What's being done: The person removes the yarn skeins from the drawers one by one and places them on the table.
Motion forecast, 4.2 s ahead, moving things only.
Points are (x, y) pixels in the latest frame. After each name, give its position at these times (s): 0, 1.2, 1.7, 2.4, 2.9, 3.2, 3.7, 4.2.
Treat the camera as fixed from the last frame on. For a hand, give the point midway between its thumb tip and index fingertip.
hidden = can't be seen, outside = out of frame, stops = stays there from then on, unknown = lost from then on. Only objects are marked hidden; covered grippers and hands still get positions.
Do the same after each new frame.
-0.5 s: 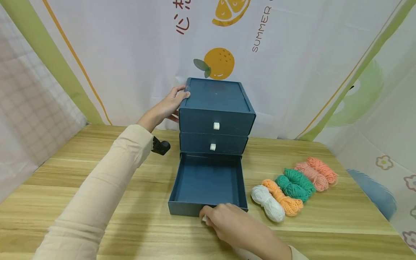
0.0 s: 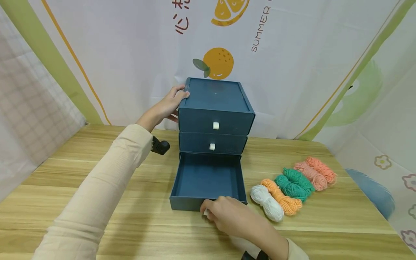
dark blue drawer with white knob: (208, 184) (209, 177) (209, 172) (209, 167) (210, 162) stops
right hand: (201, 216) (203, 202) (203, 190) (203, 181) (203, 173) (203, 170) stops

